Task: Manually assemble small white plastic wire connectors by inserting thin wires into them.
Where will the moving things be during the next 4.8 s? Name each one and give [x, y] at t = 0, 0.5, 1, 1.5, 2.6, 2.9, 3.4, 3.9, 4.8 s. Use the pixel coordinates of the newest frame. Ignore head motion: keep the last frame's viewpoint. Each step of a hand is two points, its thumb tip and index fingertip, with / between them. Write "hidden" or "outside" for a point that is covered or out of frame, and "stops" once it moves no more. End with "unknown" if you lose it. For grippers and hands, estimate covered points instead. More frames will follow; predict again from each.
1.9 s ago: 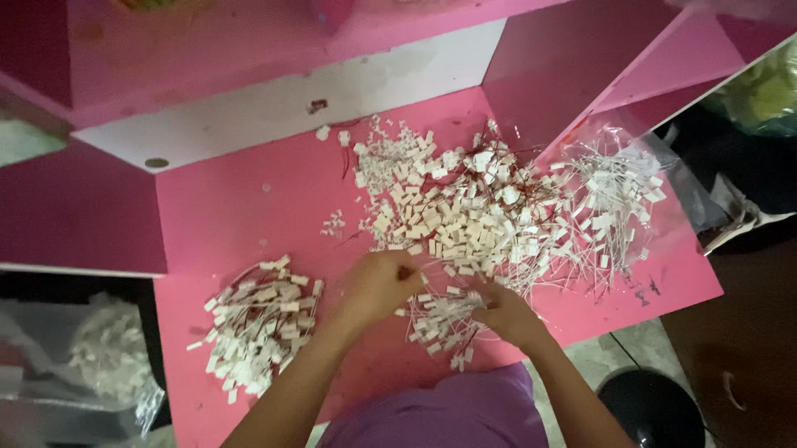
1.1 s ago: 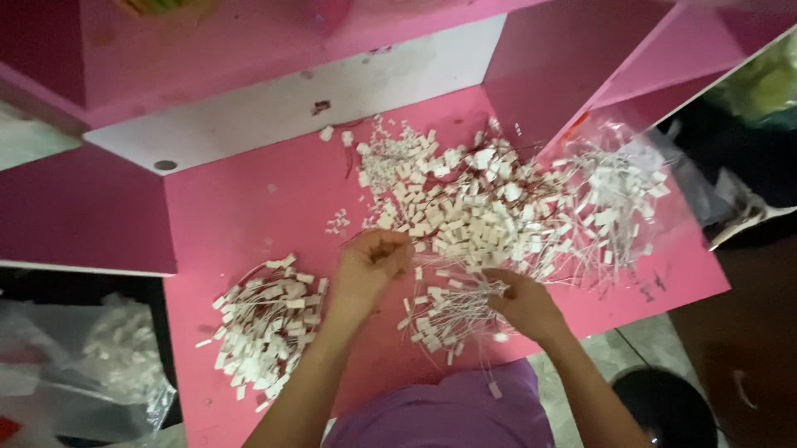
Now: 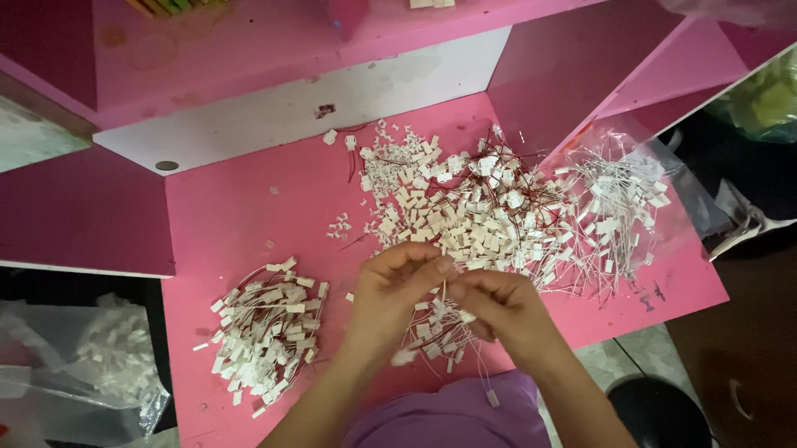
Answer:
red and black wire with white plug: hidden [468, 308] [469, 313] [465, 309] [445, 282] [448, 275] stops
white wire with connector: [445, 286] [468, 272] [461, 290] [461, 280] [405, 327] [453, 275] [448, 279] [450, 275] hidden
small white connector housing: hidden [496, 286] [499, 288] [490, 290] [477, 268] [476, 265] [475, 268] [473, 267] [457, 273]
left hand: [442, 265]/[444, 261] [459, 287]/[463, 286] [451, 294]/[457, 292] [455, 290]/[448, 299] [441, 287]/[439, 291] [449, 291]/[441, 293] [436, 288]/[431, 294] [443, 282]/[436, 288] [439, 281]/[435, 286]
right hand: [461, 292]/[450, 297] [491, 257]/[481, 266] [491, 260]/[476, 258] [480, 261]/[468, 260] [497, 274]/[490, 259] [495, 269]/[481, 254] [483, 276]/[469, 255] [474, 275]/[465, 254] [465, 277]/[455, 259]

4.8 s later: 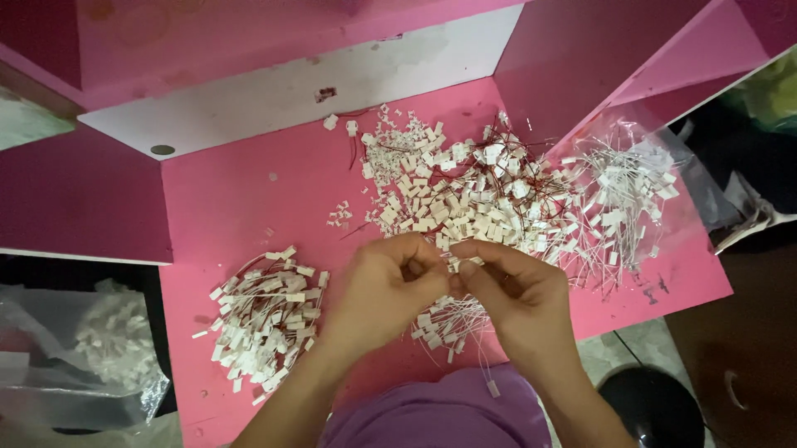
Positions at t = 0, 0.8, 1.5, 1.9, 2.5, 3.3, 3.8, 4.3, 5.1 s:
red and black wire with white plug: [446, 266] [441, 273] [442, 281] [418, 246] [427, 284] [480, 290] [456, 280] [466, 279] [433, 280]
white wire with connector: hidden [438, 290] [387, 326] [446, 280] [421, 293] [460, 305] [444, 300] [439, 297] [431, 292]
small white connector housing: [461, 264] [452, 277] [455, 284] [470, 266] [469, 270] [489, 281] [455, 286] [467, 280] hidden
left hand: [442, 272]/[438, 277] [434, 273]/[445, 273] [439, 287]/[444, 298] [431, 294]/[435, 276] [441, 284]/[440, 266] [378, 255]/[379, 253] [400, 265]/[392, 261] [407, 271]/[413, 267] [428, 266]/[437, 251]
right hand: [468, 268]/[458, 250] [470, 273]/[454, 266] [475, 279]/[461, 272] [476, 287]/[483, 271] [473, 277]/[460, 262] [499, 274]/[490, 273] [457, 268]/[448, 277] [472, 265]/[459, 274] [442, 276]/[436, 268]

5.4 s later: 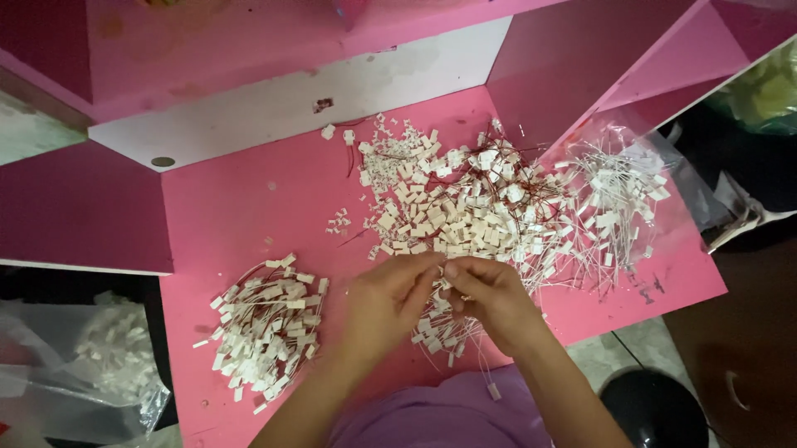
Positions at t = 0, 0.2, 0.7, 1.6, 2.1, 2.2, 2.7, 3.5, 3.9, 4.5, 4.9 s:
red and black wire with white plug: [440, 281] [439, 284] [423, 279] [431, 278] [283, 291] hidden hidden hidden hidden hidden hidden
white wire with connector: [438, 291] [439, 294] hidden hidden [280, 291] hidden hidden hidden hidden hidden hidden
red and black wire with white plug: hidden hidden hidden hidden hidden hidden hidden hidden hidden [488, 230] [496, 249]
left hand: [432, 272]/[438, 253] [438, 278]/[442, 248] [445, 278]/[447, 257] [440, 287]/[441, 265] [296, 285]/[285, 274] [326, 278]/[324, 270] [424, 222]/[417, 218] [427, 200]/[424, 195] [421, 188]/[418, 187] [475, 210]/[491, 209] [496, 226]/[499, 223]
right hand: [453, 269]/[440, 276] [456, 271]/[445, 276] [468, 258]/[460, 258] [455, 263]/[453, 269] [485, 273]/[483, 272] [468, 279]/[468, 281] [461, 273]/[460, 276] [446, 211]/[453, 187] [477, 194]/[467, 192] [513, 230]/[508, 262] [501, 249]/[494, 272]

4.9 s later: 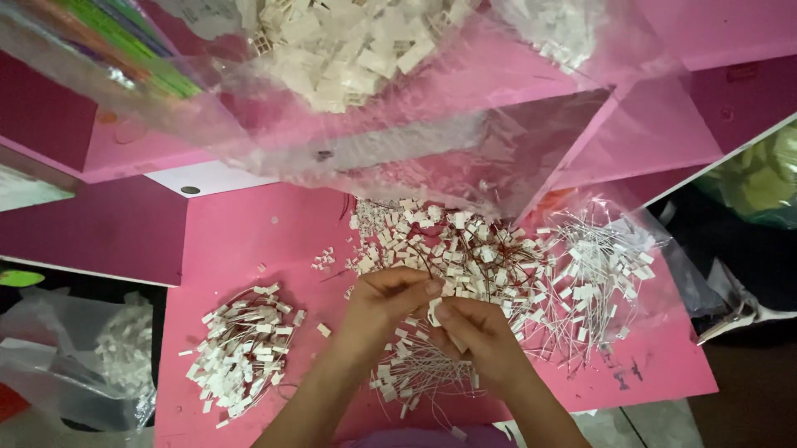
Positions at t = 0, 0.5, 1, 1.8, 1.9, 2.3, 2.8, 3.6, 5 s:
red and black wire with white plug: [436, 309] [449, 304] [400, 363] [392, 365] [393, 365] [439, 324] [382, 356] [433, 312] [410, 308]
small white connector housing: hidden hidden hidden [486, 344] [492, 344] [494, 346] [491, 328] [481, 325] hidden
left hand: [433, 288]/[439, 285] [447, 314]/[445, 313] [440, 325]/[433, 329] [422, 326]/[421, 327] [424, 327]/[421, 329] [433, 333]/[422, 336] [420, 329]/[410, 333] [429, 313]/[427, 317] [405, 306]/[411, 296]
right hand: [442, 309]/[437, 330] [469, 304]/[459, 291] [458, 297]/[447, 290] [470, 312]/[456, 290] [477, 314]/[463, 297] [475, 313]/[462, 306] [459, 323]/[446, 311] [452, 313]/[442, 301] [421, 306]/[415, 308]

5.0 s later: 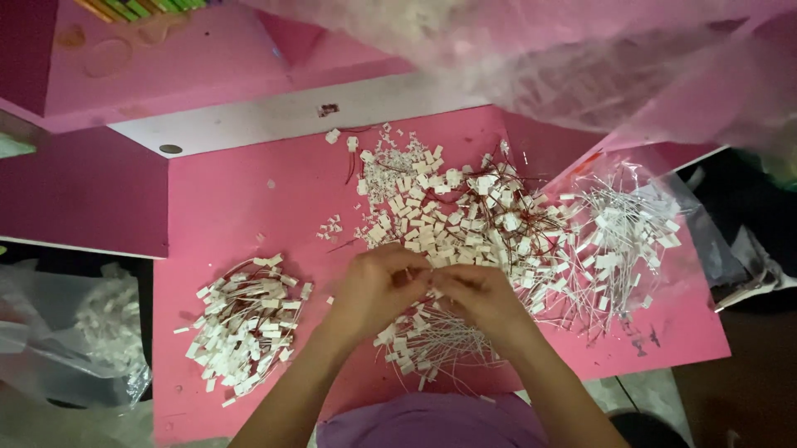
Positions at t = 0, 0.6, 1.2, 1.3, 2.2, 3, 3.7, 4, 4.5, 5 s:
bunch of white wires with connectors: [436, 340] [436, 340] [436, 340] [436, 340] [436, 340] [414, 328] [457, 335] stops
red and black wire with white plug: [426, 281] [445, 276] [440, 282] [442, 283] [453, 333] [466, 372] [405, 364] [407, 366] [450, 314] [428, 329]
small white connector housing: hidden [461, 292] hidden hidden [485, 296] [471, 310] [457, 324] [445, 339] [491, 288] [489, 292]
white wire with connector: hidden hidden hidden hidden hidden [380, 273] [445, 272] [431, 286] [461, 261] [438, 295]
left hand: [423, 280]/[428, 268] [444, 279]/[450, 261] [452, 293]/[447, 270] [452, 294]/[451, 269] [414, 309]/[415, 303] [402, 281]/[383, 285] [428, 284]/[429, 285] [434, 272]/[435, 268] [458, 280]/[457, 279] [445, 265]/[453, 264]
right hand: [438, 278]/[429, 280] [465, 275]/[449, 281] [479, 262]/[467, 273] [478, 264]/[469, 273] [481, 274]/[478, 289] [468, 326]/[460, 312] [447, 292]/[435, 282] [436, 312]/[425, 301] [490, 249]/[477, 245] [483, 257]/[475, 261]

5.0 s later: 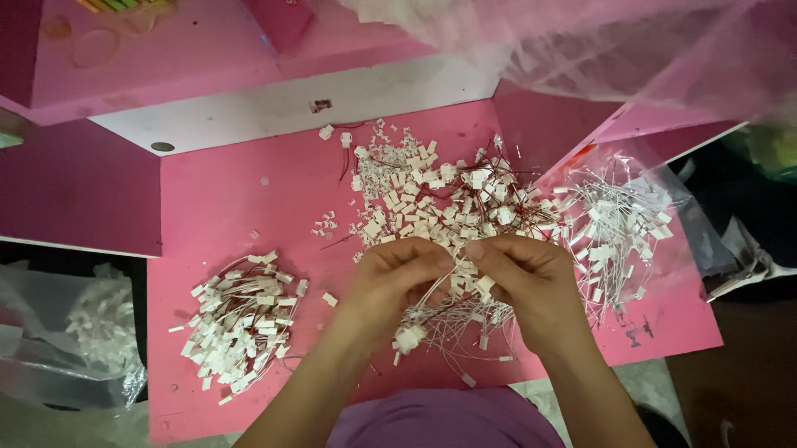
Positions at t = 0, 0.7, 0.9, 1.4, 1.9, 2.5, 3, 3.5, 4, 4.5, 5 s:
red and black wire with white plug: [423, 324] [427, 328] [433, 315] [461, 282] [456, 274] [395, 326] [450, 281] [448, 283] [446, 284] [443, 285] [439, 280]
small white connector housing: [484, 285] [487, 288] [491, 279] [489, 281] [489, 292] [482, 279] [476, 280] [458, 287] [458, 288] [458, 289] [460, 279]
white wire with connector: [433, 289] [437, 288] [443, 291] [461, 269] [456, 266] [437, 271] [453, 279] hidden hidden hidden [420, 299]
left hand: [440, 259]/[448, 258] [439, 264]/[454, 271] [427, 257]/[446, 250] [450, 276]/[455, 268] [445, 274]/[446, 276] [426, 269]/[432, 265] [442, 299]/[437, 303] [442, 300]/[439, 302] [441, 292]/[433, 302] [436, 293]/[438, 295] [437, 288]/[434, 278]
right hand: [478, 250]/[470, 255] [480, 253]/[473, 254] [487, 245]/[478, 248] [486, 248]/[477, 248] [483, 258]/[474, 258] [488, 250]/[473, 261] [482, 253]/[469, 274] [458, 266]/[453, 273] [447, 268]/[444, 283] [464, 261]/[452, 281] [474, 253]/[452, 278]

